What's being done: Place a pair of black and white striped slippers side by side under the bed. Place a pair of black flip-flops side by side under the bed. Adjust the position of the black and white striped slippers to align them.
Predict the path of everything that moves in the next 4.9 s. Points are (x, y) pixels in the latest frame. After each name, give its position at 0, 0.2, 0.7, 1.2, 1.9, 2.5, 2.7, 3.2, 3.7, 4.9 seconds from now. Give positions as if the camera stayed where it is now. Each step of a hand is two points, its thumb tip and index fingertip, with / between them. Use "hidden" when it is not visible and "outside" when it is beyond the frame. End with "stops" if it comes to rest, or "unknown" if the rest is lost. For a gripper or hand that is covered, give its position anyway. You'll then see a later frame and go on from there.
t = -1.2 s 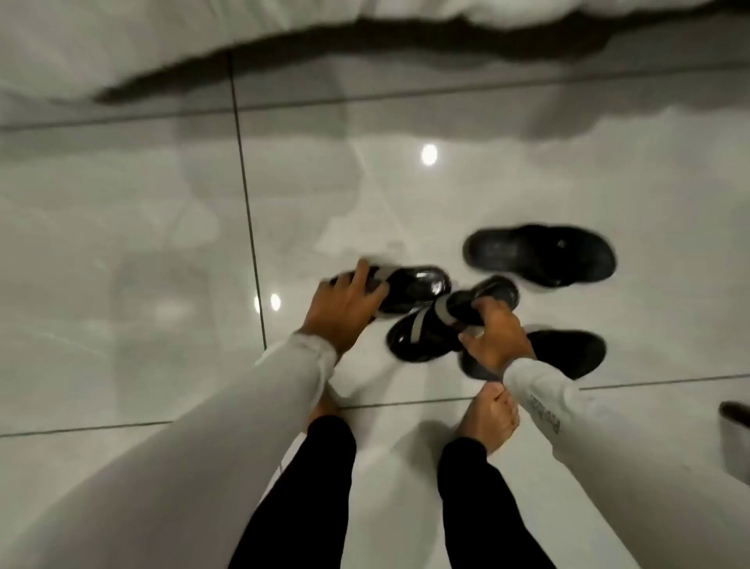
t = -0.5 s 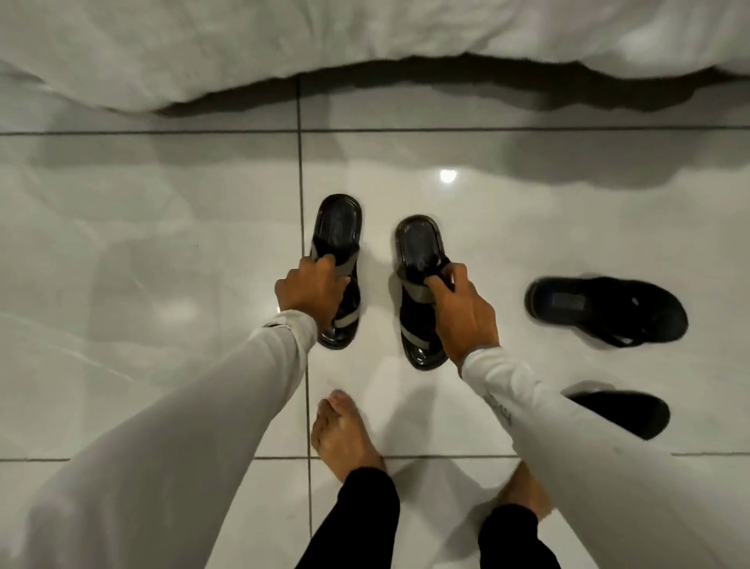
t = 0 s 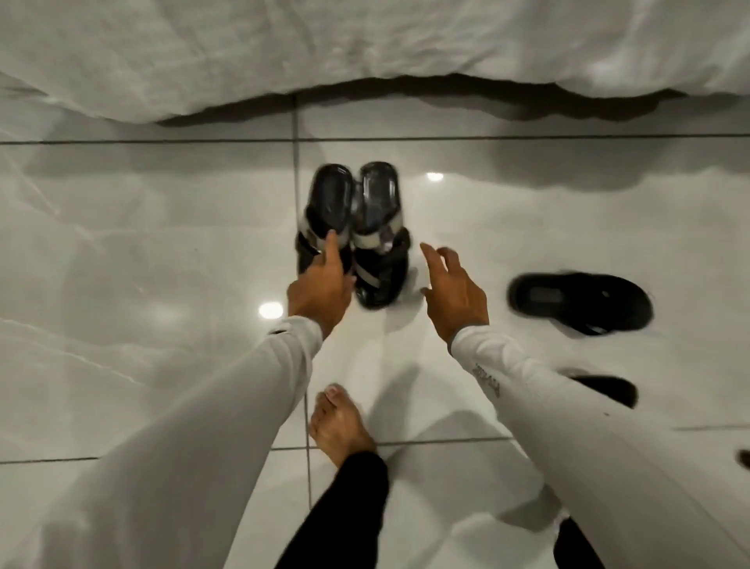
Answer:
black and white striped slipper: (327, 232) (326, 238) (326, 238) (326, 238) (326, 238) (326, 238) (326, 238) (326, 238) (326, 238) (347, 224)
black and white striped slipper: (380, 235) (380, 235) (380, 235) (380, 235) (380, 235) (380, 235) (380, 235) (380, 235) (380, 235) (396, 218)
black flip-flop: (586, 388) (586, 388) (590, 409) (536, 332) (543, 311) (613, 254) (635, 236) (647, 229) stops
black flip-flop: (580, 302) (580, 302) (590, 305) (587, 307) (592, 298) (660, 252) (682, 232) (740, 215) (714, 218) (714, 218)
left hand: (355, 279)/(333, 234) (418, 368)/(392, 324) (637, 417)/(592, 397) (560, 369)/(550, 343) (573, 348)/(543, 294) (646, 291)/(621, 235) (675, 274)/(645, 219) (651, 320)/(632, 258) (430, 322)/(411, 270) (366, 255)/(338, 198)
right hand: (433, 293)/(426, 248) (560, 391)/(557, 343) (652, 363)/(614, 324) (629, 382)/(600, 339) (613, 351)/(606, 309) (691, 294)/(677, 265) (713, 276)/(701, 250) (746, 304)/(734, 262) (519, 298)/(512, 253) (426, 247)/(412, 194)

